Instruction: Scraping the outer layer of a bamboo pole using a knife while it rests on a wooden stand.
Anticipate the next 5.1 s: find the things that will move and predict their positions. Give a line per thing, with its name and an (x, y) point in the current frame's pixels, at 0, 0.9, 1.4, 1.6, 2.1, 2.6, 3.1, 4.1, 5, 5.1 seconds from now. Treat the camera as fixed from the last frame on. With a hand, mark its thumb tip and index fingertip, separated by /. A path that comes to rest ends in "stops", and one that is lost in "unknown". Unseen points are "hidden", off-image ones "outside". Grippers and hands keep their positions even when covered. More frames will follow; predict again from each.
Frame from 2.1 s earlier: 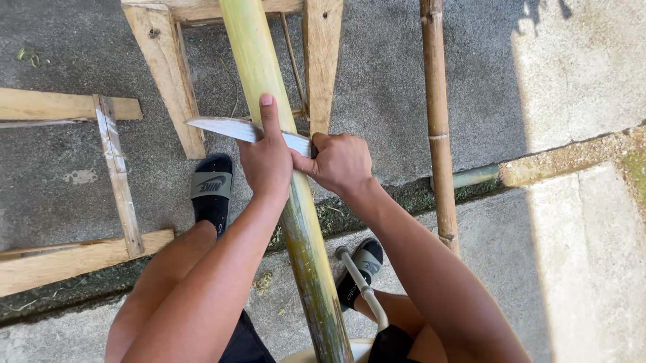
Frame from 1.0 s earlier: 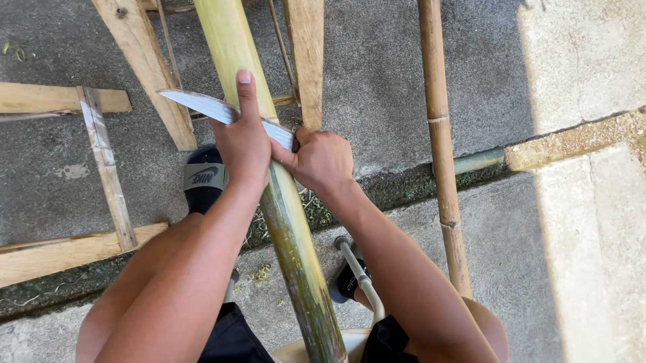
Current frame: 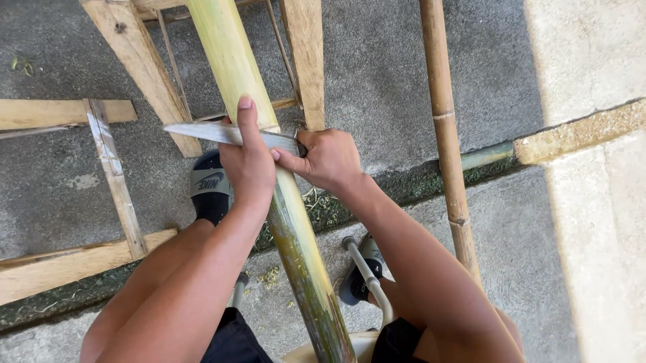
large steel knife with dark handle: (263, 140) (260, 141) (269, 149) (274, 147) (276, 151) (266, 144) (271, 152) (273, 153) (272, 147) (274, 148)
left hand: (246, 102)/(255, 113) (229, 95)/(250, 114) (224, 110)/(246, 129) (227, 113)/(250, 127) (237, 117)/(254, 133) (227, 103)/(248, 113) (228, 118)/(249, 128) (226, 119)/(250, 133) (213, 120)/(256, 121) (209, 120)/(250, 117)
right hand: (270, 156)/(311, 159) (266, 158)/(310, 159) (271, 167)/(324, 159) (272, 166)/(326, 156) (276, 171)/(331, 162) (268, 162)/(312, 159) (270, 169)/(324, 162) stops

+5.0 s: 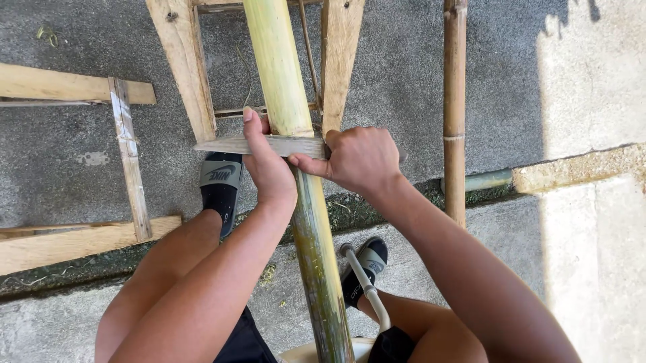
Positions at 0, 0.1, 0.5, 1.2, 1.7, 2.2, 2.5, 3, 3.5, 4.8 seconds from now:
large steel knife with dark handle: (297, 147) (299, 148) (291, 144) (436, 204) (467, 170) (412, 186) (356, 144) (338, 145) (335, 141) (326, 143)
pale green bamboo pole: (293, 127) (292, 128) (291, 126) (294, 127) (300, 124) (312, 128) (312, 131) (321, 123) (317, 120) (309, 123)
left hand: (245, 114)/(285, 119) (240, 113)/(278, 114) (248, 98)/(274, 109) (286, 104)/(287, 113) (280, 107)/(298, 117) (330, 143)/(333, 139) (337, 157)/(305, 126) (292, 107)/(311, 113) (284, 99)/(310, 115) (277, 104)/(303, 108)
right hand: (292, 164)/(345, 166) (294, 167)/(347, 165) (289, 164)/(337, 162) (458, 188)/(428, 224) (483, 172)/(445, 209) (397, 185)/(398, 204) (343, 154)/(381, 179) (317, 159)/(374, 165) (313, 155)/(368, 162) (312, 154)/(361, 161)

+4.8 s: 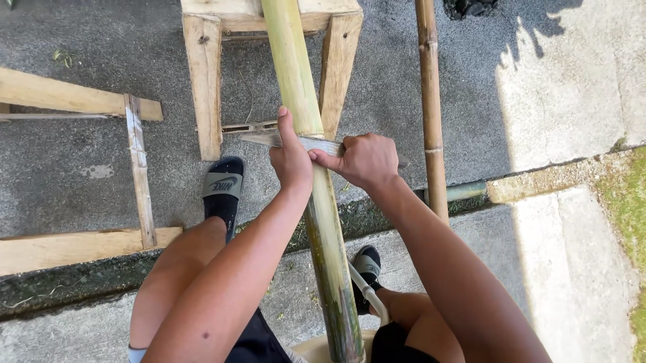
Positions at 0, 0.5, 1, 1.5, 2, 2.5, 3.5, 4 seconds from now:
large steel knife with dark handle: (323, 147) (319, 145) (313, 141) (306, 133) (307, 134) (306, 135) (304, 135) (299, 130)
pale green bamboo pole: (308, 130) (306, 128) (303, 125) (300, 119) (300, 119) (297, 121) (303, 122) (297, 117)
left hand: (281, 112)/(301, 120) (283, 108)/(292, 129) (279, 99)/(296, 117) (279, 87)/(296, 110) (279, 91)/(287, 120) (280, 95)/(292, 120) (288, 95)/(290, 123) (287, 90)/(287, 117)
right hand: (311, 156)/(353, 163) (309, 155)/(348, 159) (304, 153)/(343, 155) (300, 141)/(337, 152) (298, 150)/(336, 154) (299, 147)/(337, 152) (299, 146)/(332, 156) (298, 139)/(329, 153)

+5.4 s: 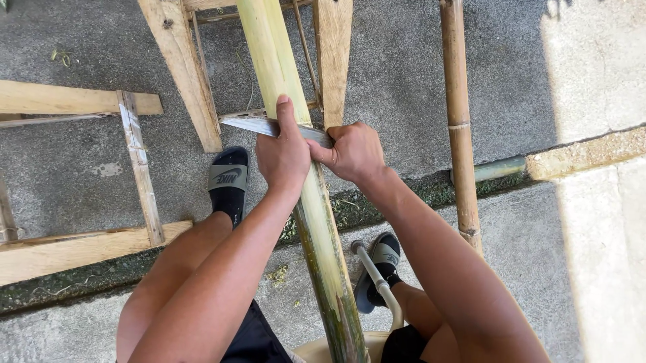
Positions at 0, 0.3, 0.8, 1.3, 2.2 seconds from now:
large steel knife with dark handle: (305, 134) (293, 124) (283, 115) (283, 133) (356, 113)
pale green bamboo pole: (299, 120) (289, 112) (283, 109) (273, 117) (267, 115)
left hand: (286, 97)/(300, 126) (277, 86)/(276, 109) (270, 86)/(275, 110) (255, 74)/(262, 99) (294, 104)/(267, 101)
right hand: (303, 144)/(337, 153) (290, 137)/(322, 150) (288, 130)/(314, 155) (284, 146)/(317, 162) (371, 105)/(349, 144)

